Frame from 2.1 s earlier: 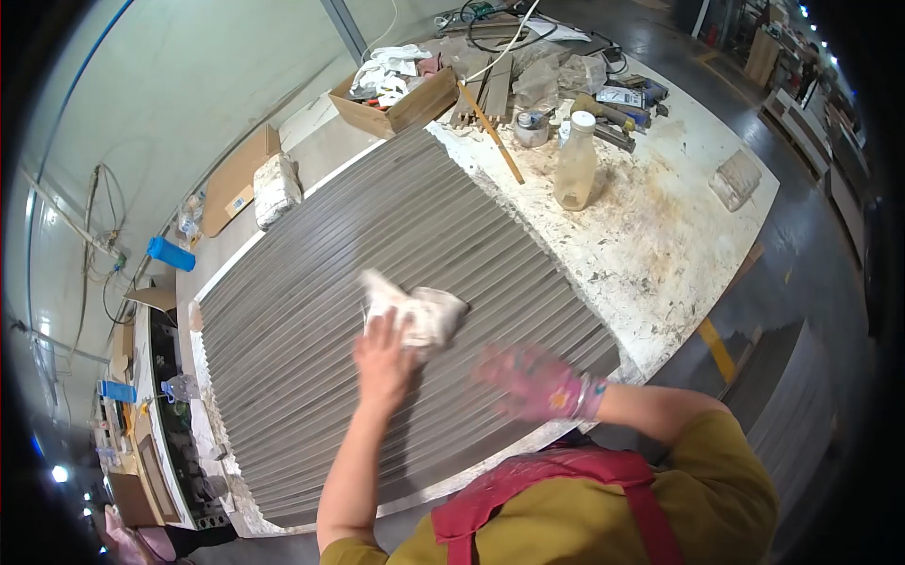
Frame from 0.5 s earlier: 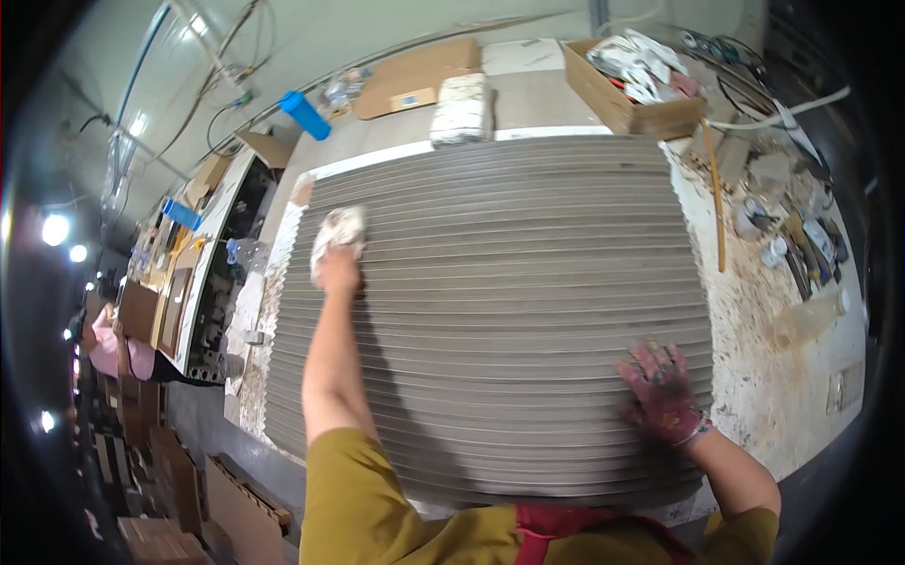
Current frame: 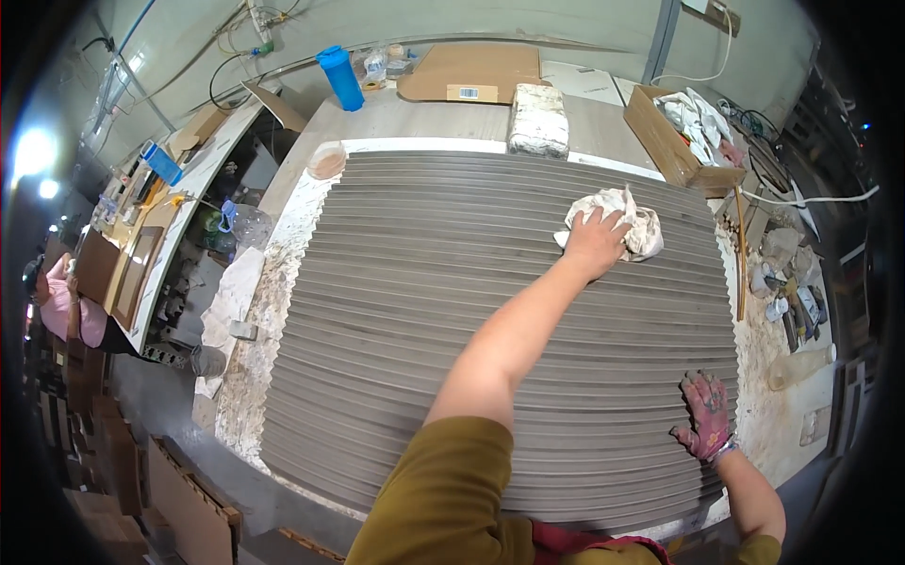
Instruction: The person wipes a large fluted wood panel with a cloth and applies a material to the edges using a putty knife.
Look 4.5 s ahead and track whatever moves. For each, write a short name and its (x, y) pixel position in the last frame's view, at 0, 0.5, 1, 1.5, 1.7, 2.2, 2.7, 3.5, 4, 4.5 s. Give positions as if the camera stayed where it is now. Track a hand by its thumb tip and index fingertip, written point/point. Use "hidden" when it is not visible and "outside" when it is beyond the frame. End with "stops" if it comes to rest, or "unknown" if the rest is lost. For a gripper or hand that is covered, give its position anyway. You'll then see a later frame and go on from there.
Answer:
stained white cloth: (617, 223) (357, 145) (355, 162) (598, 285) (576, 158) (749, 243) (743, 385) stops
small labeled bottle: (776, 309) (776, 309) (776, 309) (776, 309) (776, 309) (776, 309) (770, 314) (762, 320) (696, 426) (633, 430)
small white bottle cap: (782, 305) (782, 305) (782, 305) (782, 305) (782, 305) (782, 305) hidden hidden (727, 426) (765, 371)
left hand: (616, 246)/(626, 227) (374, 158)/(371, 153) (376, 170)/(373, 155) (540, 272)/(531, 233) (501, 314)/(496, 279) (494, 310)/(493, 276) (491, 301)/(489, 269) (488, 301)/(488, 272) (688, 452)/(716, 385) (642, 462)/(645, 422)
right hand: (669, 435)/(687, 387) (672, 438)/(694, 391) (669, 439)/(683, 391) (603, 271)/(606, 247) (542, 193)/(545, 152) (750, 248)/(747, 247) (772, 309)/(791, 295) (766, 318)/(770, 315) (716, 439)/(723, 407) (752, 377)/(756, 359)

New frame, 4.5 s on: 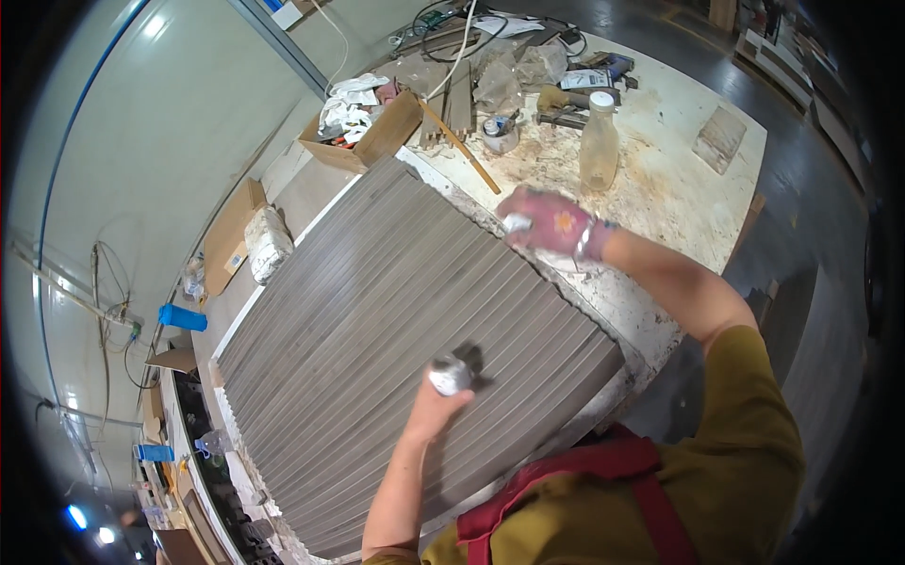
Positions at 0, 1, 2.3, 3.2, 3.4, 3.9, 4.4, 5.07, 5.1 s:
clear plastic bottle with white lid: (598, 144) (630, 133) (637, 130) stops
small labeled bottle: (450, 376) (406, 327) (413, 335) (376, 332) (360, 325) stops
small white bottle cap: (516, 223) (538, 187) (538, 187) (538, 187) hidden hidden hidden hidden hidden
narrow metal blade: hidden hidden hidden (474, 125) (447, 138) (421, 163) stops
left hand: (474, 394)/(456, 362) (420, 329)/(396, 319) (430, 340)/(400, 332) (392, 335)/(364, 327) (377, 325)/(356, 323) stops
right hand: (510, 241)/(504, 221) (617, 94)/(619, 82) (571, 106)/(571, 103) (483, 133)/(483, 139) (455, 141)/(456, 152) (427, 157)/(425, 157) stops

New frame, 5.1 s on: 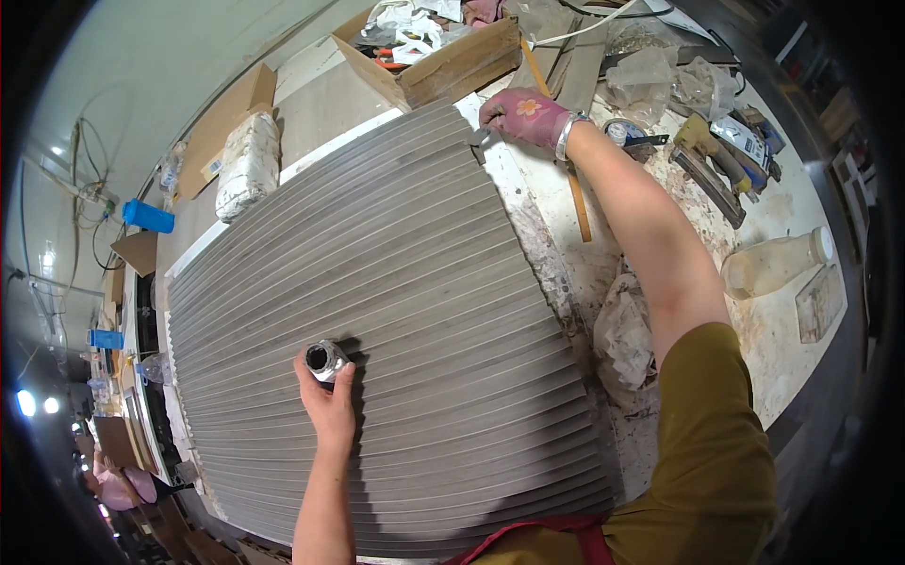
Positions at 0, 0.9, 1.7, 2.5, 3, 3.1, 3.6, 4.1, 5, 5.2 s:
narrow metal blade: (478, 137) (482, 128) (483, 128) (483, 136) (481, 135) (479, 136) (478, 137) (571, 149) (666, 218) (682, 163)
left hand: (349, 366)/(316, 345) (351, 366)/(314, 345) (350, 366)/(315, 346) (351, 367)/(316, 347) (351, 366)/(313, 346) (350, 365)/(313, 345) (351, 367)/(315, 347) (347, 357)/(320, 340) stops
right hand: (493, 127)/(489, 123) (494, 121)/(490, 118) (497, 126)/(491, 120) (492, 126)/(490, 123) (494, 126)/(491, 124) (491, 127)/(488, 125) (490, 129)/(487, 127) (591, 158)/(577, 153) (671, 235)/(669, 231) (694, 180)/(690, 170)

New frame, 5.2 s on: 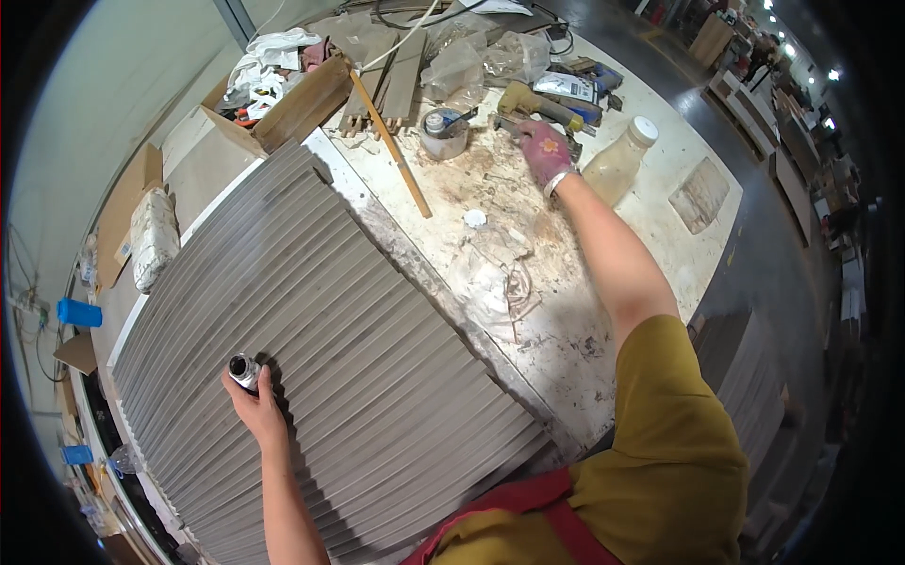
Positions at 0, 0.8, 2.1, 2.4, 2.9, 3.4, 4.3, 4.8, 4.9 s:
stained white cloth: (493, 280) (493, 280) (493, 280) (493, 280) (493, 280) (493, 280) (493, 280) (512, 227) (508, 238)
small labeled bottle: (246, 373) (247, 383) (377, 438) (382, 432) (391, 419) (418, 421) (506, 147) stops
small white bottle cap: (475, 218) hidden (358, 467) (367, 461) (377, 449) (407, 440) (488, 239) (517, 158) (517, 158)
left hand: (261, 369)/(237, 361) (264, 380)/(243, 374) (407, 440)/(366, 405) (403, 443)/(367, 421) (413, 432)/(374, 410) (428, 438)/(395, 410) (421, 536)/(372, 514) (417, 534)/(361, 507) (416, 534)/(359, 508)
right hand: (522, 136)/(517, 129) (471, 218)/(477, 200) (391, 444)/(352, 433) (397, 440)/(369, 426) (400, 438)/(383, 392) (415, 453)/(409, 405) (496, 155)/(516, 121) (503, 240)/(492, 210) (486, 237)/(482, 198)

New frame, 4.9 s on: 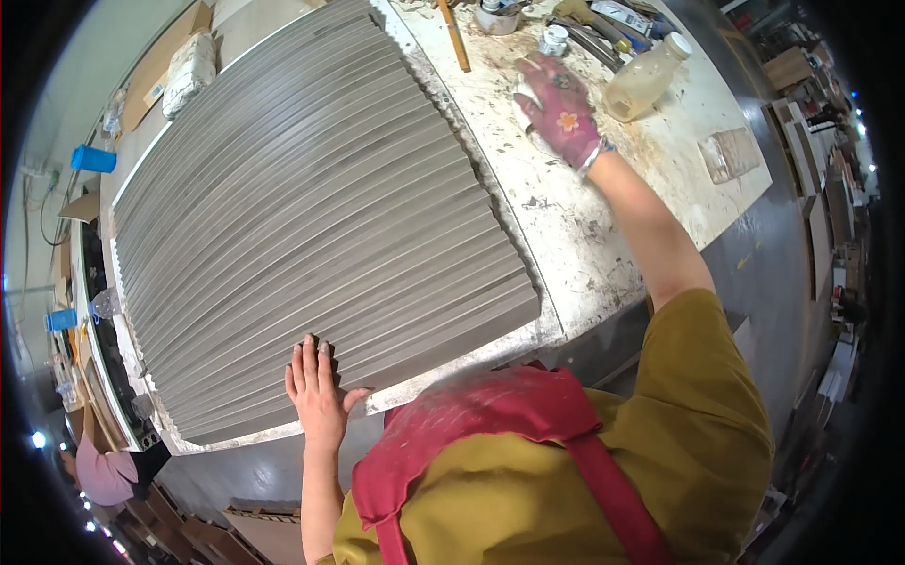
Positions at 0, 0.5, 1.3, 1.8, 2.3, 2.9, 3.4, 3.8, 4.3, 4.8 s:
stained white cloth: (537, 107) (551, 88) (551, 88) (551, 88) hidden hidden hidden hidden hidden hidden
grey rectangular block: (138, 373) (138, 373) (138, 373) (138, 373) (138, 373) (143, 366) (141, 393) (131, 403) (135, 406) (141, 405)
left hand: (371, 391)/(321, 345) (355, 390)/(319, 347) (240, 430)/(206, 408) (213, 430)/(181, 411) (205, 432)/(185, 417) (155, 427)/(144, 424) (144, 415)/(145, 419) (137, 421)/(141, 427) (132, 423)/(136, 430) (145, 424)/(146, 429)
right hand: (517, 95)/(520, 63) (399, 348)/(386, 308) (425, 295)/(419, 261) (439, 278)/(447, 248) (177, 345)/(164, 326) (142, 363)/(145, 358) (136, 395)/(143, 385) (134, 408)/(128, 395) (138, 412)/(133, 400) (138, 396)/(142, 407)

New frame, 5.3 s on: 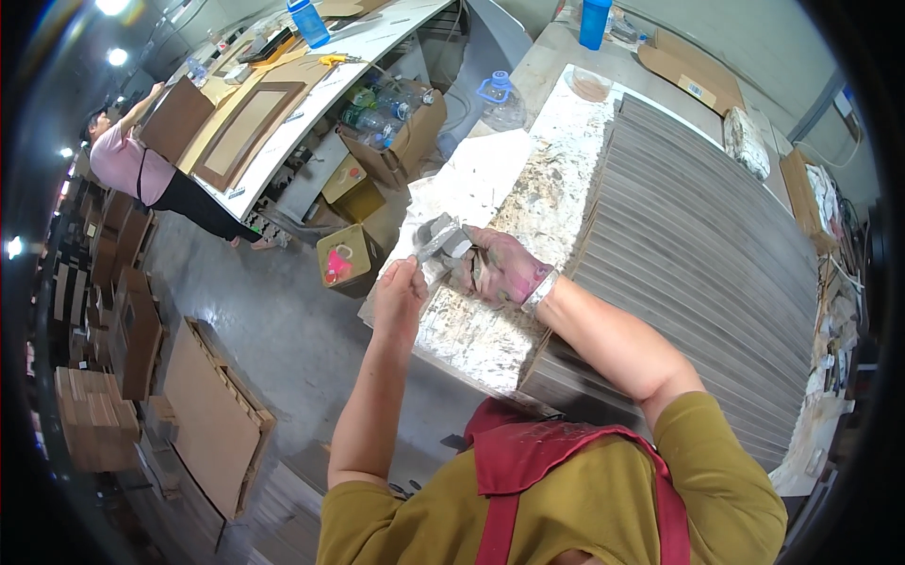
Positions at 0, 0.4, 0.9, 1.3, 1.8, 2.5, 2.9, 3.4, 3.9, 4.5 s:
grey rectangular block: (450, 237) (445, 238) (442, 243) (460, 231) (445, 230) (443, 231) (454, 229) (434, 218) (431, 228) (438, 228)
left hand: (410, 258)/(410, 266) (400, 257)/(400, 265) (413, 255)/(408, 271) (397, 250)/(395, 268) (420, 241)/(410, 246) (423, 235)/(413, 240) (418, 234)/(408, 238) (428, 241)/(419, 243) (418, 231)/(408, 234) (419, 232)/(409, 234)
right hand: (466, 232)/(447, 240) (464, 228)/(446, 239) (458, 228)/(441, 241) (479, 222)/(455, 235) (458, 214)/(456, 231) (463, 220)/(451, 236) (465, 227)/(468, 227) (443, 219)/(449, 212) (442, 228)/(444, 221) (452, 224)/(451, 220)

